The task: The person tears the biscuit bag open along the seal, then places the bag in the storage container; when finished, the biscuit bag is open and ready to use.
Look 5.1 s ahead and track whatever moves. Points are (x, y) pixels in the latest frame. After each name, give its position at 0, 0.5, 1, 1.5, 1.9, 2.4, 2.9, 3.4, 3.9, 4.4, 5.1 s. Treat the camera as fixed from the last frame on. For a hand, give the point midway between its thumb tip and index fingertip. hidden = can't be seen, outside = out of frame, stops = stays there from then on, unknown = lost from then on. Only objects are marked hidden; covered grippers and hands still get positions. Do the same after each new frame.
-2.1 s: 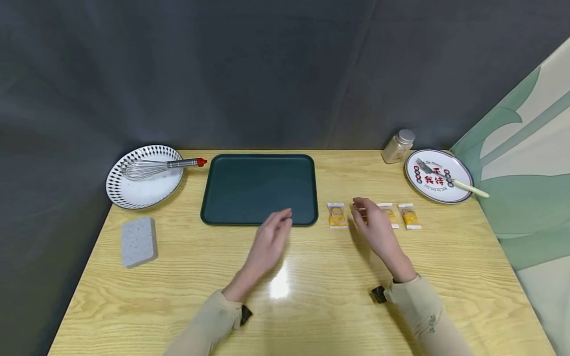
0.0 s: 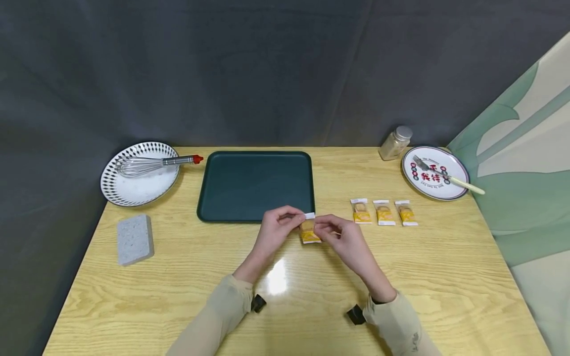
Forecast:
yellow biscuit packet: (309, 229) (306, 233) (302, 234) (301, 235) (294, 232) (295, 222) (294, 224) (291, 209) stops
left hand: (312, 216) (310, 217) (314, 216) (312, 219) (309, 219) (301, 209) (300, 208) (290, 203) (290, 204) (291, 207) (289, 201)
right hand: (320, 226) (317, 219) (316, 218) (315, 220) (310, 222) (305, 231) (314, 206) (310, 206) (311, 201) (310, 203) (317, 197)

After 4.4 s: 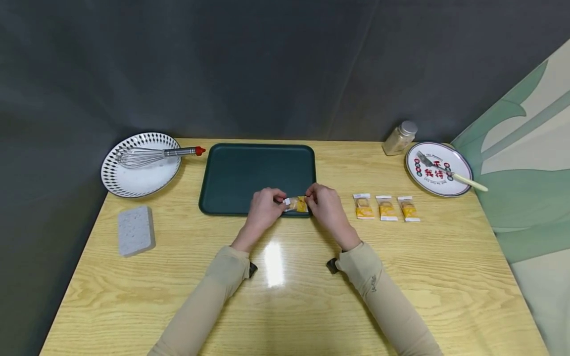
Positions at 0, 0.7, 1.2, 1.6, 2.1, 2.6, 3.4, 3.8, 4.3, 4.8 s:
yellow biscuit packet: (363, 206) (363, 206) (363, 206) (363, 206) (359, 207) (333, 217) (318, 220) (316, 222) (315, 221) (315, 216)
left hand: (294, 201) (291, 196) (340, 202) (366, 204) (357, 207) (335, 199) (326, 203) (326, 203) (326, 206) (324, 199)
right hand: (313, 198) (320, 192) (378, 190) (380, 199) (371, 200) (344, 210) (332, 205) (327, 206) stops

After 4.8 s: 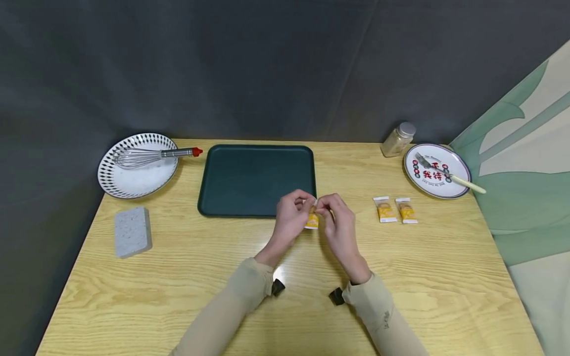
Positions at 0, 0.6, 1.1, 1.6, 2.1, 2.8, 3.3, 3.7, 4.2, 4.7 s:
yellow biscuit packet: (312, 218) (315, 213) (303, 206) (301, 197) (296, 182) stops
left hand: (321, 200) (319, 197) (310, 191) (299, 187) (291, 180) (289, 186) (287, 177) (325, 186) (369, 204) (389, 212)
right hand: (322, 209) (323, 217) (325, 198) (320, 193) (312, 180) (309, 180) (321, 178) (355, 187) (404, 198) (399, 202)

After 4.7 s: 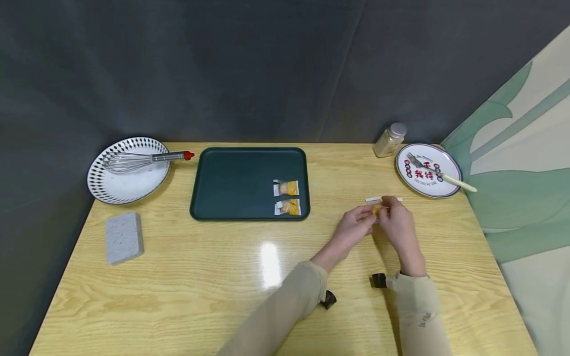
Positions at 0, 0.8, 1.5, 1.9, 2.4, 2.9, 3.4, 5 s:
yellow biscuit packet: (376, 208) (340, 211) (318, 224) (314, 225) (309, 225) (307, 228) (303, 223) (303, 213)
left hand: (382, 212) (335, 207) (325, 208) (322, 209) (320, 209) (320, 210) (316, 208) (313, 198)
right hand: (391, 202) (351, 209) (334, 212) (329, 211) (325, 210) (321, 213) (318, 211) (318, 217)

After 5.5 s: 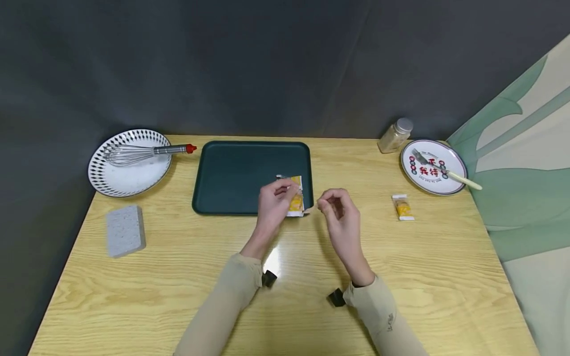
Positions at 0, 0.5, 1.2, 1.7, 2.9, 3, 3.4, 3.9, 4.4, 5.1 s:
yellow biscuit packet: (296, 203) (288, 207) (268, 186) (257, 182) stops
yellow biscuit packet: (403, 207) (403, 207) (403, 207) (403, 207) (403, 207) (403, 207) (403, 207) (403, 207) (399, 208) (360, 203)
left hand: (304, 186) (290, 190) (263, 182) (253, 181) (273, 180) (288, 183) (353, 196) (394, 206) (409, 212) (355, 203)
right hand: (325, 200) (308, 184) (286, 185) (274, 179) (342, 178) (358, 180) (416, 185) (435, 200) (416, 199) (373, 201)

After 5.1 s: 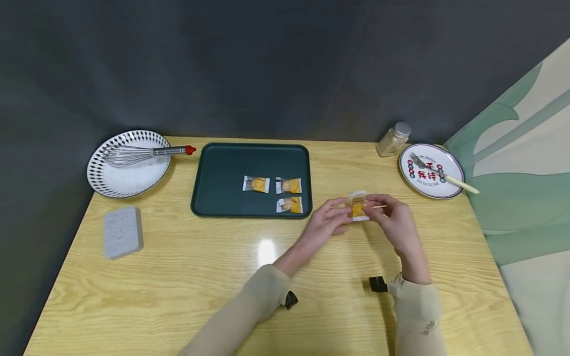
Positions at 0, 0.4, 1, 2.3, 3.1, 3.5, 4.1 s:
yellow biscuit packet: (358, 206) (328, 216) (318, 220) (312, 226) (303, 219) (303, 215) (291, 205)
left hand: (353, 205) (333, 202) (324, 204) (320, 209) (310, 202) (311, 198) (297, 190)
right hand: (372, 204) (342, 213) (329, 207) (320, 211) (314, 212) (315, 213) (307, 220)

